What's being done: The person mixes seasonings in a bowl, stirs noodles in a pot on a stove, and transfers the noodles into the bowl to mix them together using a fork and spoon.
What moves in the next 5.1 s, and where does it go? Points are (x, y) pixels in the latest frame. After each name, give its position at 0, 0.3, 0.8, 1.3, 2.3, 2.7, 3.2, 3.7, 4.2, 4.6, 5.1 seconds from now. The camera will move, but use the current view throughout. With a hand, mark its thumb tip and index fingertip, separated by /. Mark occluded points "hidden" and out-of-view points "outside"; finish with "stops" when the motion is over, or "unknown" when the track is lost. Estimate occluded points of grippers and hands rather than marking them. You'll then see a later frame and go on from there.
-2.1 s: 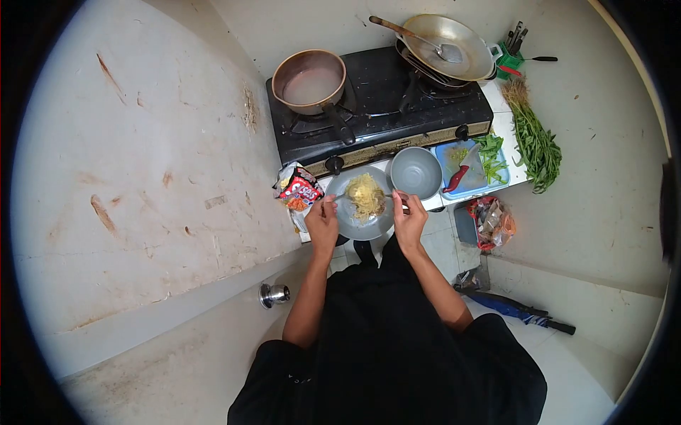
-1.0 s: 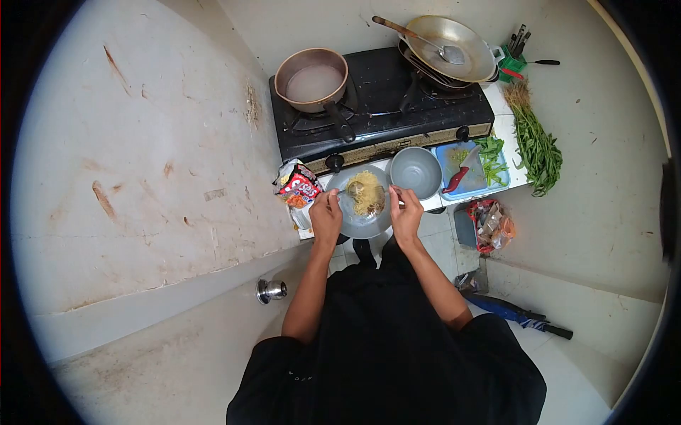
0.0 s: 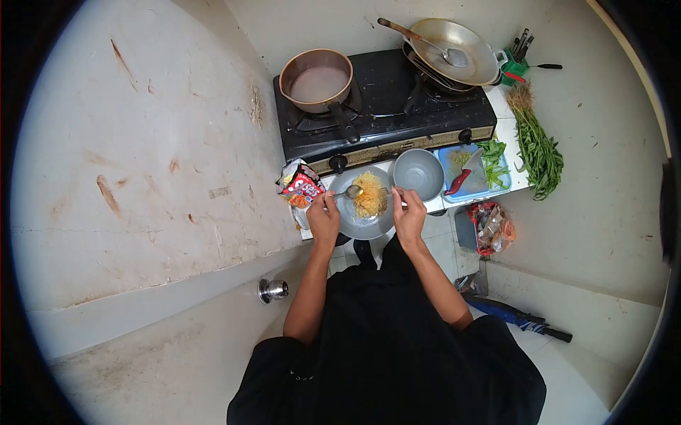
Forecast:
metal spoon: (339, 194) (338, 204) (345, 195) (341, 188) (341, 211) (341, 204) (338, 192) (345, 200) (339, 191) (336, 196) (340, 214)
yellow cooked noodles: (369, 195) (368, 194) (368, 191) (370, 193) (369, 199) (370, 197) (370, 197) (370, 196) (367, 203) (365, 203) (364, 210)
left hand: (327, 191)/(330, 193) (328, 198)/(330, 201) (332, 193)/(337, 194) (334, 185)/(337, 185) (330, 204)/(333, 207) (329, 200)/(335, 201) (333, 189)/(335, 187) (332, 197)/(340, 198) (332, 191)/(335, 189) (327, 195)/(331, 195) (329, 210)/(334, 212)

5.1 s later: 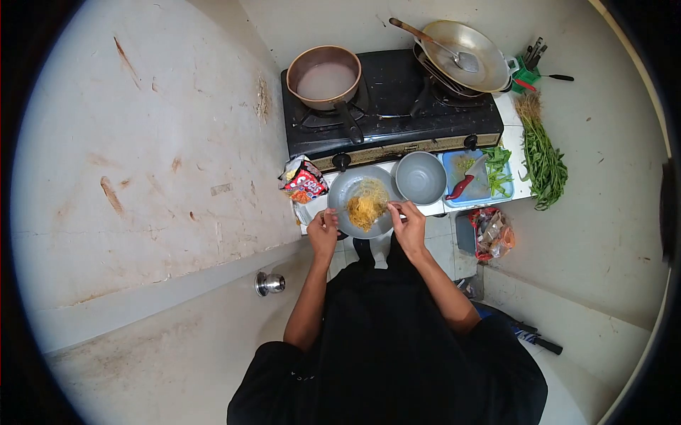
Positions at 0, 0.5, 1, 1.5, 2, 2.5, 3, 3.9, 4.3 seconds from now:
metal spoon: (340, 212) (331, 220) (343, 205) (362, 200) (343, 210) (360, 202) (343, 219) (358, 193) (345, 211)
metal fork: (388, 206) (388, 199) (385, 194) (397, 187) (383, 193) (396, 195) (379, 181) (393, 183) (393, 194)
yellow cooked noodles: (364, 210) (366, 207) (367, 201) (371, 195) (366, 199) (372, 194) (370, 196) stops
left hand: (329, 208)/(335, 210) (321, 217)/(323, 219) (326, 208)/(334, 207) (353, 205)/(356, 202) (326, 208)/(334, 209) (353, 201)/(353, 199) (325, 214)/(330, 217) (347, 192)/(349, 192) (331, 208)/(337, 210)
right hand: (391, 205)/(391, 202) (390, 199)/(389, 196) (386, 191)/(386, 189) (400, 187)/(400, 184) (385, 190)/(384, 188) (399, 190)/(399, 188) (384, 180)/(382, 175) (398, 183)/(397, 181) (395, 190)/(395, 189)

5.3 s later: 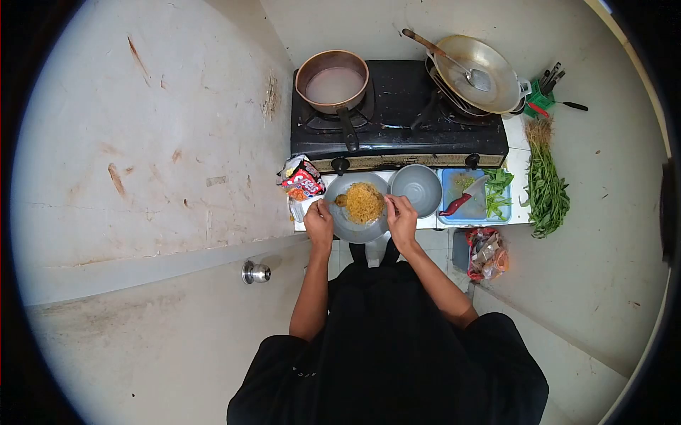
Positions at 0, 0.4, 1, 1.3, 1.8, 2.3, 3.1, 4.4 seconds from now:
metal spoon: (330, 202) (339, 209) (334, 200) (329, 203) (341, 204) (333, 201) (325, 216) (342, 210)
left hand: (321, 198)/(323, 200) (327, 202)/(335, 204) (323, 198)/(329, 199) (321, 200)/(322, 202) (328, 201)/(336, 202) (319, 197)/(327, 198) (315, 208)/(317, 211) (334, 207)/(337, 208)

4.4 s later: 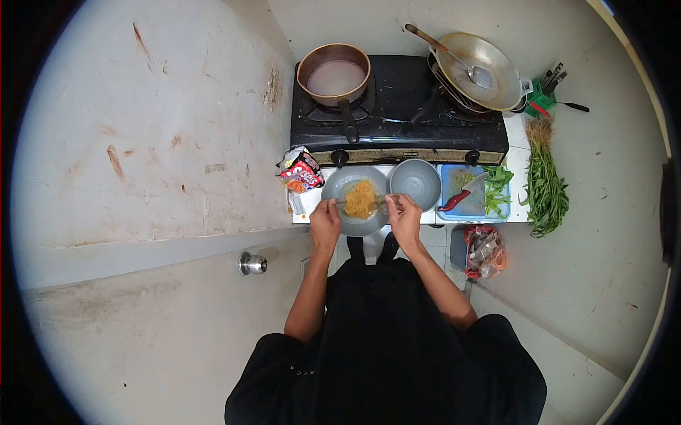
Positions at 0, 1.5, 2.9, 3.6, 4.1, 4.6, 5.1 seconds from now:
metal spoon: (340, 202) (354, 188) (341, 187) (342, 201) (339, 191) (339, 196) (341, 198)
metal fork: (385, 201) (384, 192) (386, 186) (381, 197) (383, 185) (381, 191) (381, 196)
left hand: (333, 199)/(335, 200) (345, 185)/(347, 185) (333, 182)/(335, 183) (329, 196)/(336, 199) (326, 188)/(334, 190) (331, 192)/(333, 193) (325, 196)/(332, 197)
right hand: (389, 196)/(389, 194) (388, 191)/(388, 189) (389, 181)/(390, 180) (384, 192)/(384, 192) (386, 183)/(385, 181) (384, 188)/(385, 187) (383, 193)/(384, 192)

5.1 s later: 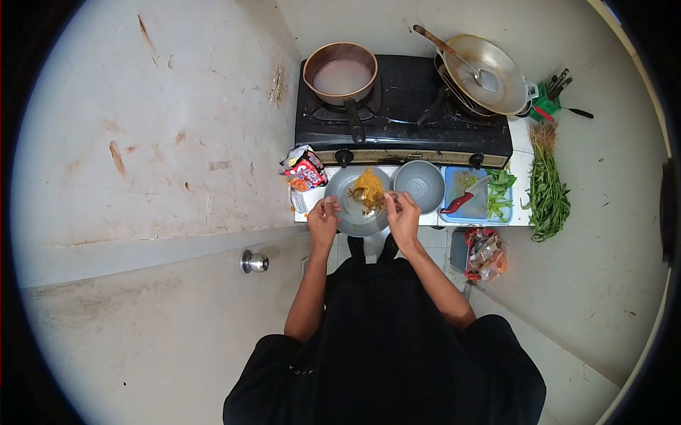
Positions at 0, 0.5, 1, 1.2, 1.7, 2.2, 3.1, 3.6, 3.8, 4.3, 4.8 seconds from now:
metal spoon: (345, 198) (339, 198) (330, 204) (329, 204) (343, 212) (339, 219) (343, 190) (331, 188) (340, 197) (342, 200) (330, 204)
metal fork: (385, 197) (383, 189) (381, 194) (382, 190) (386, 192) (368, 190) (383, 196) (387, 198) (384, 196) (378, 196) (387, 198)
yellow cooked noodles: (368, 188) (365, 192) (354, 199) (352, 197) (360, 198) (359, 200) (361, 193) stops
left hand: (329, 195)/(336, 196) (330, 193)/(332, 196) (317, 203)/(324, 203) (314, 202)/(321, 202) (335, 207)/(337, 208) (324, 205)/(328, 213) (332, 185)/(337, 186) (322, 185)/(325, 185) (327, 192)/(333, 194) (332, 194)/(338, 197) (319, 195)/(321, 200)
right hand: (388, 194)/(388, 193) (386, 187)/(387, 185) (385, 187)/(383, 187) (389, 183)/(387, 184) (390, 190)/(389, 187) (372, 189)/(370, 186) (386, 194)/(384, 192) (390, 195)/(390, 194) (387, 192)/(386, 191) (380, 194)/(378, 191) (389, 197)/(388, 194)

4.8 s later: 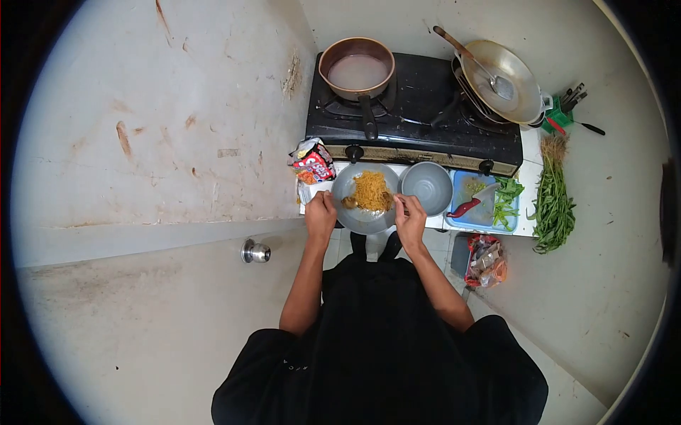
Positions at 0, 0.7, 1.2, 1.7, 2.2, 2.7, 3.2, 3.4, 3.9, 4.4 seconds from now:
metal spoon: (337, 199) (338, 205) (346, 194) (353, 185) (359, 189) (358, 193) (358, 195) (353, 195) (340, 181) (352, 197)
left hand: (326, 189)/(329, 194) (327, 187)/(329, 195) (334, 184)/(341, 190) (342, 177)/(347, 183) (349, 183)/(353, 187) (345, 187)/(350, 191) (345, 189)/(349, 192) (341, 190)/(346, 193) (329, 177)/(332, 179) (338, 190)/(345, 192)

